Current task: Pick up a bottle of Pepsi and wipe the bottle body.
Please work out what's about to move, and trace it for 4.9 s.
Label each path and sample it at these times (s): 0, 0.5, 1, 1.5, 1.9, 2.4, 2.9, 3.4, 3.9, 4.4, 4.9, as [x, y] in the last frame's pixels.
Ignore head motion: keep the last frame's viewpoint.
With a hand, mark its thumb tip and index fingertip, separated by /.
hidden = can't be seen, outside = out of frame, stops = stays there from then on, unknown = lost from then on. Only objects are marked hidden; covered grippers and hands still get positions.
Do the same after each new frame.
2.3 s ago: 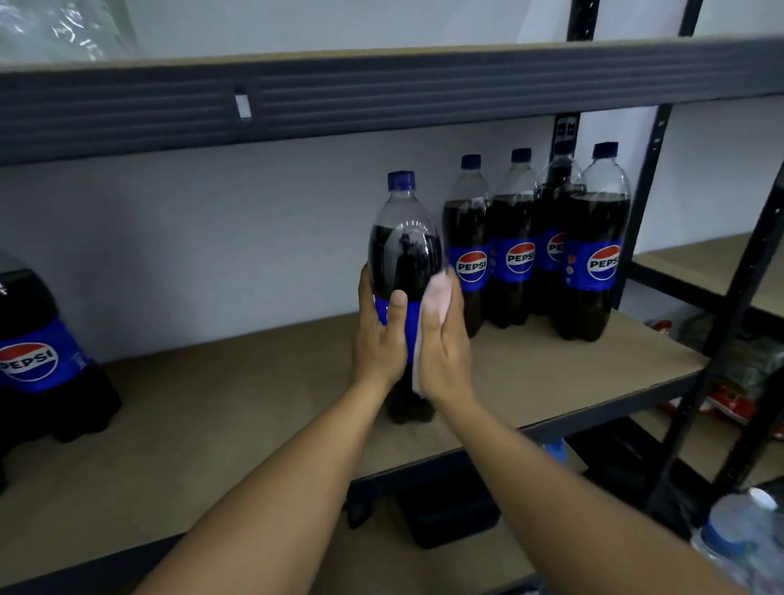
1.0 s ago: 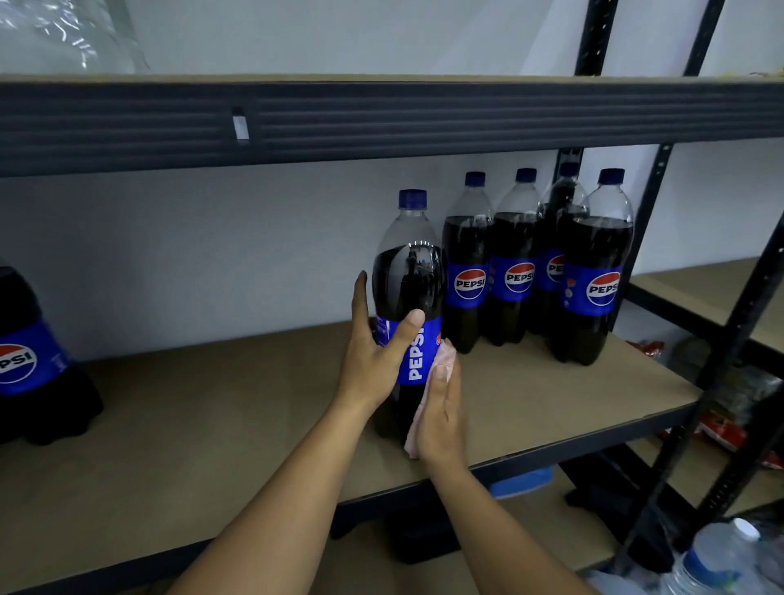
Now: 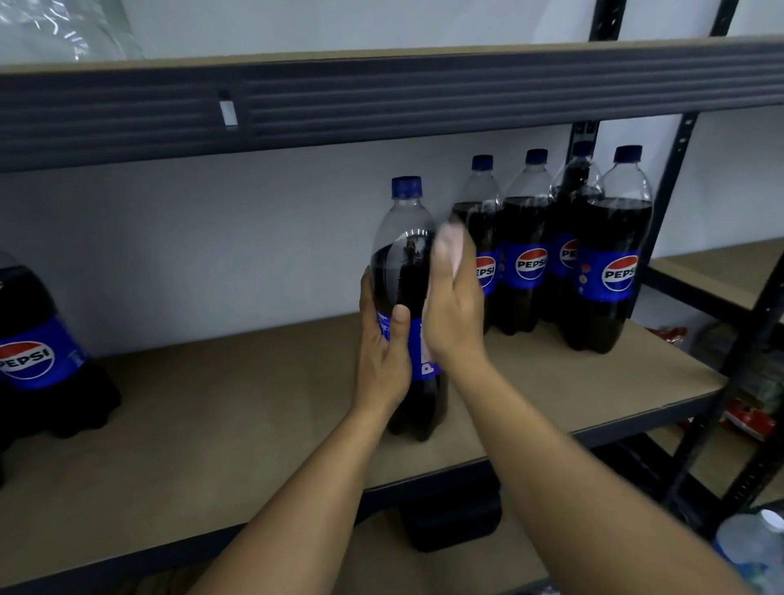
pink cloth: [447, 252] [441, 340] [441, 368] [430, 221] [436, 355] [431, 214] [438, 366] [440, 369] [418, 198] [447, 218] [445, 359]
right hand: [437, 245]/[439, 220] [431, 336]/[453, 300] [437, 352]/[451, 323] [424, 209]/[432, 178] [432, 344]/[448, 309] [427, 211]/[432, 177] [441, 353]/[449, 325] [442, 358]/[456, 323] [427, 195]/[432, 161] [444, 213]/[457, 185] [445, 348]/[453, 318]

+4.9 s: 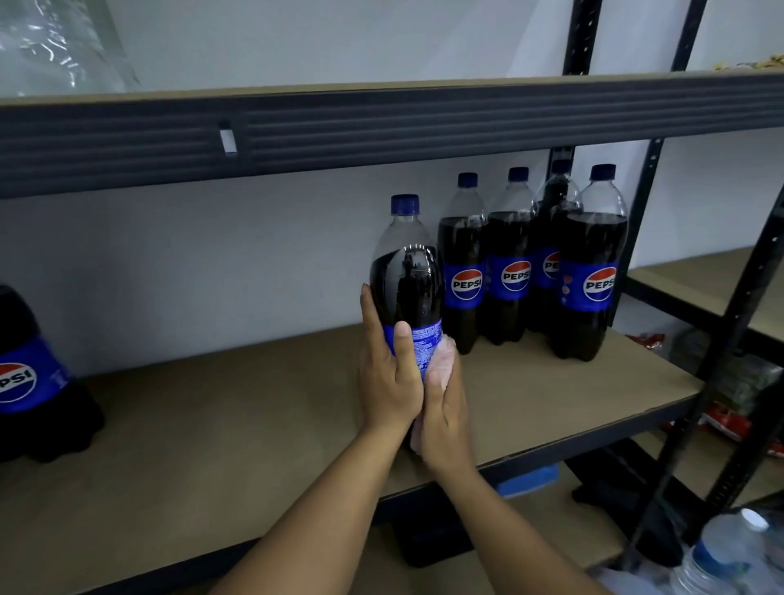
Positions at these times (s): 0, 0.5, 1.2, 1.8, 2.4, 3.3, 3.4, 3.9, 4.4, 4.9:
large Pepsi bottle: [408, 326] [410, 325] [407, 328] [417, 326] [471, 325] [497, 326] [500, 327] [497, 326] [428, 319] [403, 327]
pink cloth: [437, 371] [424, 202] [418, 190] [452, 306] [480, 361] [567, 235] [570, 223] [567, 226] [466, 276] [453, 341]
left hand: [400, 322]/[366, 286] [397, 314]/[372, 282] [409, 314]/[365, 276] [410, 306]/[386, 269] [469, 314]/[446, 263] [515, 339]/[478, 271] [526, 346]/[485, 274] [535, 347]/[487, 274] [436, 311]/[398, 268] [403, 315]/[365, 281]
right hand: [437, 360]/[444, 330] [428, 202]/[435, 170] [411, 183]/[429, 152] [438, 300]/[465, 266] [498, 332]/[515, 307] [544, 214]/[541, 205] [557, 210]/[553, 209] [555, 217]/[555, 201] [451, 279]/[481, 242] [453, 339]/[465, 321]

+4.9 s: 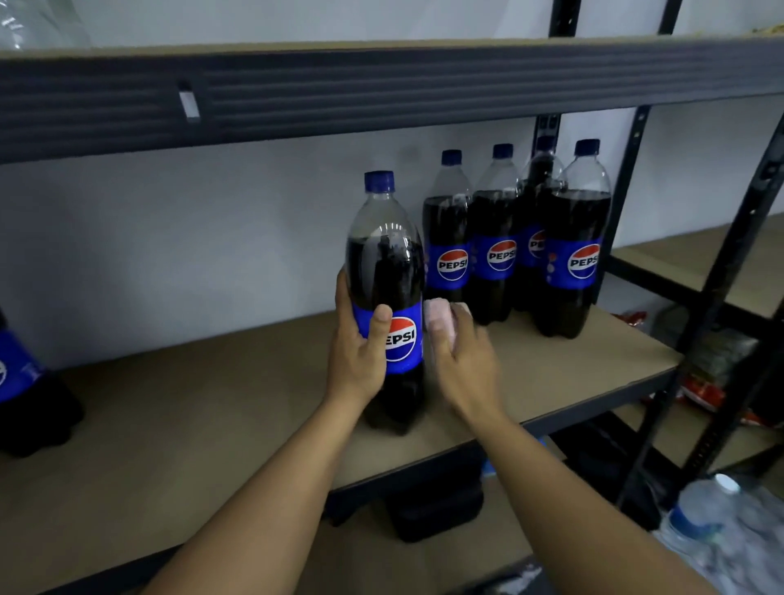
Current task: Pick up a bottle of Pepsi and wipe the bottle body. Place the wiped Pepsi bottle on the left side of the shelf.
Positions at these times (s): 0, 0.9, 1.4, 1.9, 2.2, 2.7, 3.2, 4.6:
large Pepsi bottle: [388, 309] [250, 344] outside outside outside outside outside [37, 487]
pink cloth: [440, 323] [468, 381] stops
left hand: [387, 296]/[348, 264] [292, 389]/[272, 343] [88, 443]/[62, 399] outside outside outside outside [365, 317]/[359, 302]
right hand: [439, 320]/[451, 303] [302, 384]/[323, 344] [124, 446]/[145, 407] [18, 513]/[46, 442] [7, 515]/[36, 444] [3, 503]/[25, 442] [11, 492]/[37, 452] [424, 311]/[430, 311]

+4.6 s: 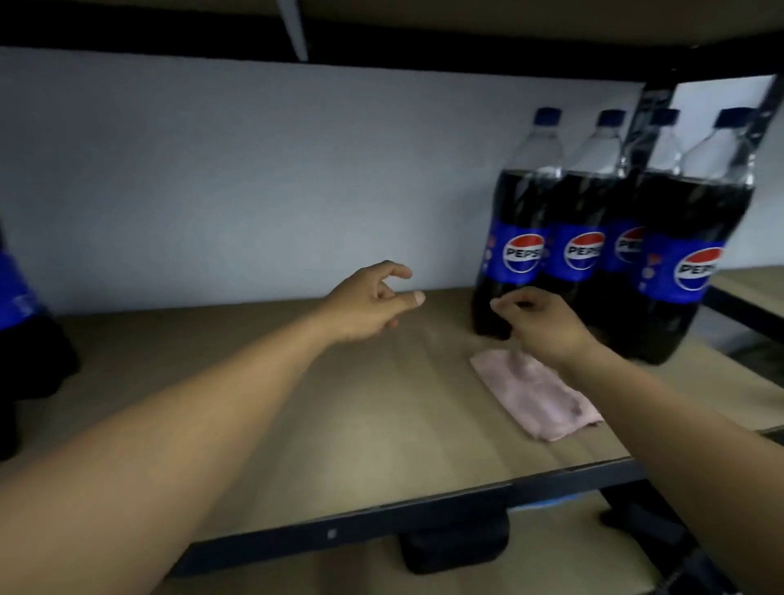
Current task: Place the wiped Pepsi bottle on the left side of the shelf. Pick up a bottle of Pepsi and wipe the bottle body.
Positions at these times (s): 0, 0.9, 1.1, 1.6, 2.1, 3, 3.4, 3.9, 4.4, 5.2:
large Pepsi bottle: [518, 229] [494, 233] [459, 239] [470, 293] [494, 292] [502, 283] [509, 286] [516, 282] [520, 283] [517, 289]
pink cloth: [535, 393] [535, 393] [535, 393] [522, 373] [579, 217] [556, 270] [576, 156] [543, 340] [588, 125] [591, 121]
left hand: [422, 294]/[414, 277] [481, 239]/[468, 215] [445, 242]/[435, 222] [431, 292]/[439, 267] [464, 296]/[462, 270] [477, 264]/[456, 228] [503, 276]/[451, 230] [506, 270]/[454, 228] [537, 269]/[483, 223] [496, 273]/[458, 228]
right hand: [491, 299]/[496, 302] [505, 270]/[512, 251] [468, 276]/[480, 250] [512, 393]/[523, 368] [591, 189]/[557, 217] [538, 263]/[551, 228] [567, 120]/[558, 112] [535, 308]/[505, 292] [576, 117]/[589, 79] [566, 100]/[571, 77]

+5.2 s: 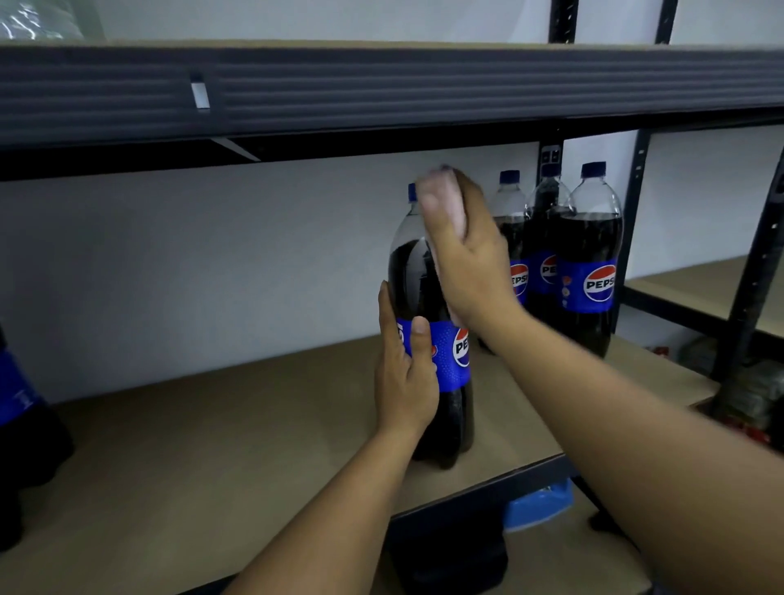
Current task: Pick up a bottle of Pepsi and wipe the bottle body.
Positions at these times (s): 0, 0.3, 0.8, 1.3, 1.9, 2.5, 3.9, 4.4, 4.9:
pink cloth: [442, 209] [464, 374] [467, 389] [464, 294] [465, 362] [464, 302] [457, 363] [463, 370] [453, 268]
right hand: [432, 192]/[439, 171] [464, 354]/[458, 329] [475, 373]/[463, 345] [451, 285]/[461, 257] [465, 336]/[449, 319] [466, 285]/[468, 260] [448, 342]/[465, 311] [453, 344]/[442, 325] [442, 271]/[465, 231]

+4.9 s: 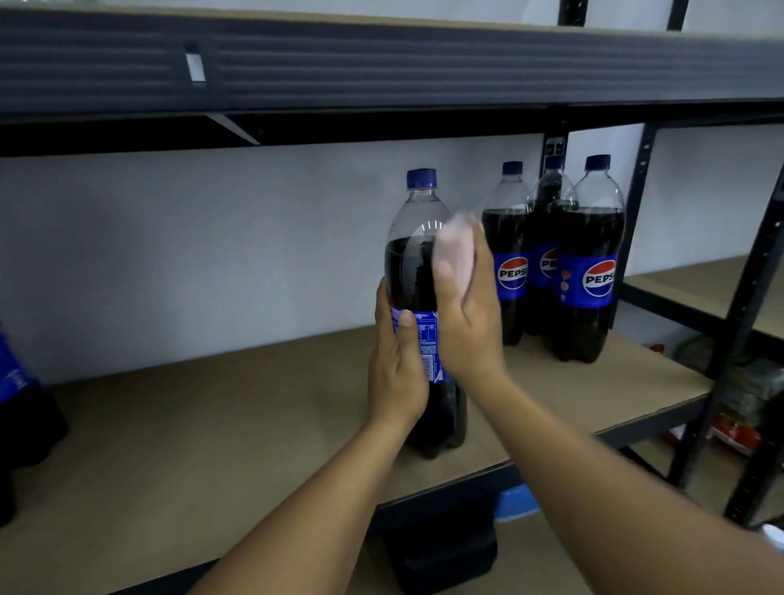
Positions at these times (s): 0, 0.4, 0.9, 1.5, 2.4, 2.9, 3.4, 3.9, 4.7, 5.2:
pink cloth: [453, 258] [462, 369] [464, 370] [428, 189] [462, 307] [467, 367] [463, 330] [461, 369] stops
left hand: [402, 309]/[387, 274] [418, 311]/[376, 279] [429, 308]/[393, 274] [409, 314]/[382, 277] [418, 320]/[382, 275] [439, 316]/[365, 273] [415, 303]/[388, 265] [416, 299]/[392, 268] [405, 304]/[378, 265] [413, 302]/[390, 265]
right hand: [442, 260]/[467, 221] [467, 350]/[455, 328] [470, 354]/[464, 325] [443, 166]/[438, 151] [456, 304]/[470, 268] [465, 356]/[463, 327] [450, 325]/[466, 291] [454, 355]/[455, 327] [461, 354]/[462, 329] [462, 357]/[466, 326]

